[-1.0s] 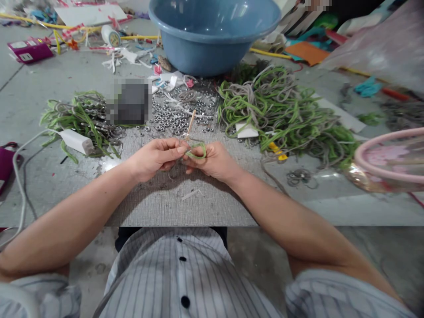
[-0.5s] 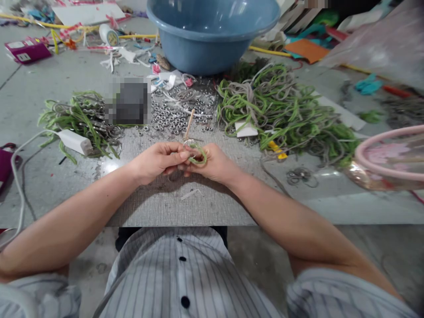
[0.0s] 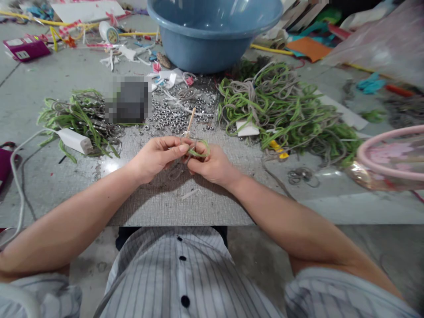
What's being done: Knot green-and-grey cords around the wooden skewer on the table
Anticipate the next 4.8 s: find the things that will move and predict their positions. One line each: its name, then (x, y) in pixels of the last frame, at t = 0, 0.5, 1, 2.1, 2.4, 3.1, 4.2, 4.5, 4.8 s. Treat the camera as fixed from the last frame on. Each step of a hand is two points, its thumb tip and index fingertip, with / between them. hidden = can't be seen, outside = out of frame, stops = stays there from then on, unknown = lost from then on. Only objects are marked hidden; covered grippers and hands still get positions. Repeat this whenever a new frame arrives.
green-and-grey cord pair: (193, 152) (190, 145) (190, 147) (183, 145) (180, 145) (182, 149) (189, 144) (188, 149) (188, 151)
left hand: (194, 147)/(180, 159) (185, 141)/(177, 150) (188, 148)/(178, 154) (178, 134)/(165, 147) (179, 135)/(164, 148) (176, 137)/(166, 150) (182, 145)/(173, 155) (179, 144)/(170, 154) (187, 150)/(180, 154)
right hand: (186, 164)/(190, 163) (186, 153)/(189, 153) (190, 151)/(191, 147) (182, 165)/(180, 170) (176, 176)/(177, 180) (170, 193)/(169, 191) (203, 131)/(201, 140) (200, 138)/(198, 126) (188, 144)/(188, 150)

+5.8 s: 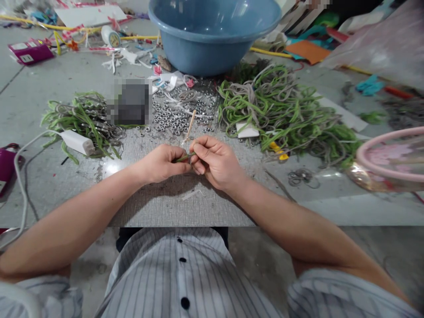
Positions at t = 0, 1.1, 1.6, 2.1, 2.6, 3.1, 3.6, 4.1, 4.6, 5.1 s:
green-and-grey cord pair: (189, 158) (183, 143) (185, 147) (186, 148) stops
left hand: (190, 168)/(175, 168) (167, 146)/(164, 149) (160, 151)/(170, 146) (183, 161)/(169, 165) (173, 173)/(170, 177) (167, 186)/(162, 185) (185, 158)/(183, 154) (182, 172)/(189, 160) (180, 170)/(182, 165) (185, 169)/(178, 166)
right hand: (191, 145)/(193, 151) (199, 146)/(197, 143) (184, 180)/(169, 178) (186, 188)/(188, 189) (190, 183)/(200, 187) (197, 176)/(198, 179) (197, 166)/(199, 172) (194, 165)/(187, 158) (203, 190)/(189, 153) (208, 171)/(205, 159)

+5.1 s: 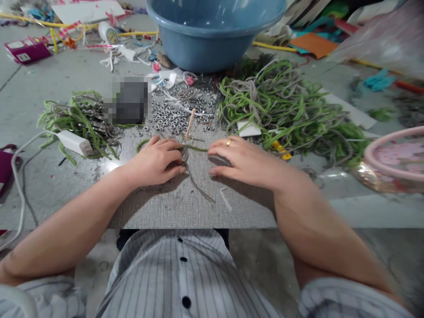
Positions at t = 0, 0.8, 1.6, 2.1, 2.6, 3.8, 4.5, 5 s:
left hand: (184, 169)/(177, 166) (179, 166)/(181, 163) (182, 166)/(184, 160) (174, 158)/(184, 157) (177, 162)/(186, 160) (179, 164)/(185, 160) (158, 148)/(156, 145) (157, 143)/(157, 147)
right hand: (208, 171)/(204, 158) (189, 168)/(182, 158) (198, 163)/(199, 166) (191, 129)/(183, 131) (190, 127)/(187, 129) (189, 150)/(191, 155) (187, 164)/(182, 159) (178, 187)/(170, 176)

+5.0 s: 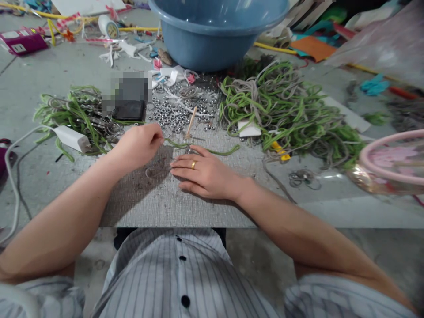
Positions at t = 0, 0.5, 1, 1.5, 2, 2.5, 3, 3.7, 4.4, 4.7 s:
green-and-grey cord pair: (184, 147) (179, 147) (186, 150) (192, 145) (193, 141) (188, 150) (189, 147) (190, 150) (191, 159) (190, 154)
left hand: (157, 141)/(157, 145) (171, 130)/(168, 137) (181, 137)/(175, 143) (189, 137)/(191, 157) (172, 139)/(174, 134) (181, 150)/(183, 153) (175, 147)/(178, 151) (190, 162)/(183, 158) (181, 162)/(200, 150) (183, 155)/(197, 151)
right hand: (178, 185)/(170, 174) (183, 160)/(177, 163) (180, 166)/(187, 167) (197, 145)/(200, 148) (193, 151)/(199, 150) (187, 159)/(185, 158) (194, 147)/(201, 159) (190, 165)/(195, 169) (190, 159)/(191, 165) (188, 156)/(197, 168)

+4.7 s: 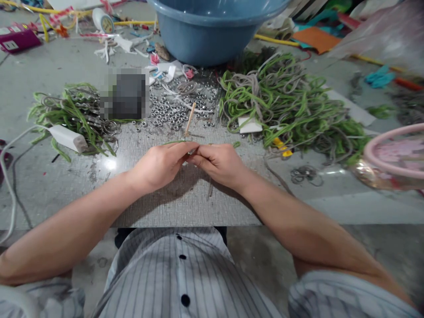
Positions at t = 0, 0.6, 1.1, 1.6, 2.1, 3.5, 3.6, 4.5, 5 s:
green-and-grey cord pair: (189, 152) (189, 148) (188, 147) (186, 147) (186, 147) (194, 147) (195, 149) (199, 152) (201, 151)
left hand: (181, 154)/(196, 149) (184, 150)/(184, 154) (176, 148)/(181, 152) (175, 152)/(177, 155) (179, 152)/(179, 154) (184, 155)/(185, 151) stops
right hand: (187, 154)/(196, 167) (191, 153)/(187, 158) (192, 151)/(189, 147) (190, 151)/(188, 150) (188, 155)/(186, 152) (202, 152)/(204, 157) (206, 151)/(210, 155) (209, 155)/(216, 157) (221, 147)/(220, 144)

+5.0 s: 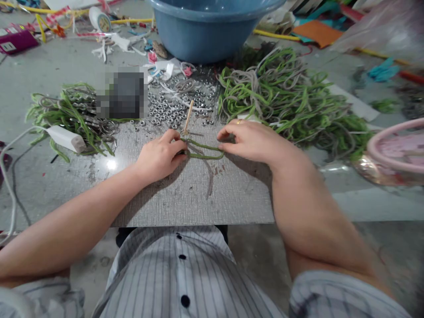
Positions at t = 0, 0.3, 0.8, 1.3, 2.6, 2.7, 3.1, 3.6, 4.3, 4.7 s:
green-and-grey cord pair: (200, 149) (201, 148) (203, 148) (202, 144) (199, 150) (197, 148) (194, 149) (188, 144) (190, 148) (189, 148)
left hand: (182, 154)/(183, 149) (182, 155)/(184, 149) (182, 154)/(183, 149) (183, 158)/(185, 148) (196, 160)/(191, 148) (201, 166)/(192, 150) (188, 152)/(184, 155) (190, 150)/(177, 160) (182, 149)/(182, 154) (178, 152)/(182, 152)
right hand: (221, 146)/(219, 142) (228, 144)/(227, 145) (240, 143)/(230, 142) (229, 126)/(232, 121) (200, 138)/(208, 134) (195, 142)/(204, 138) (197, 147)/(191, 142) (190, 154)/(183, 156) (191, 153)/(186, 158) (194, 159)/(191, 162)

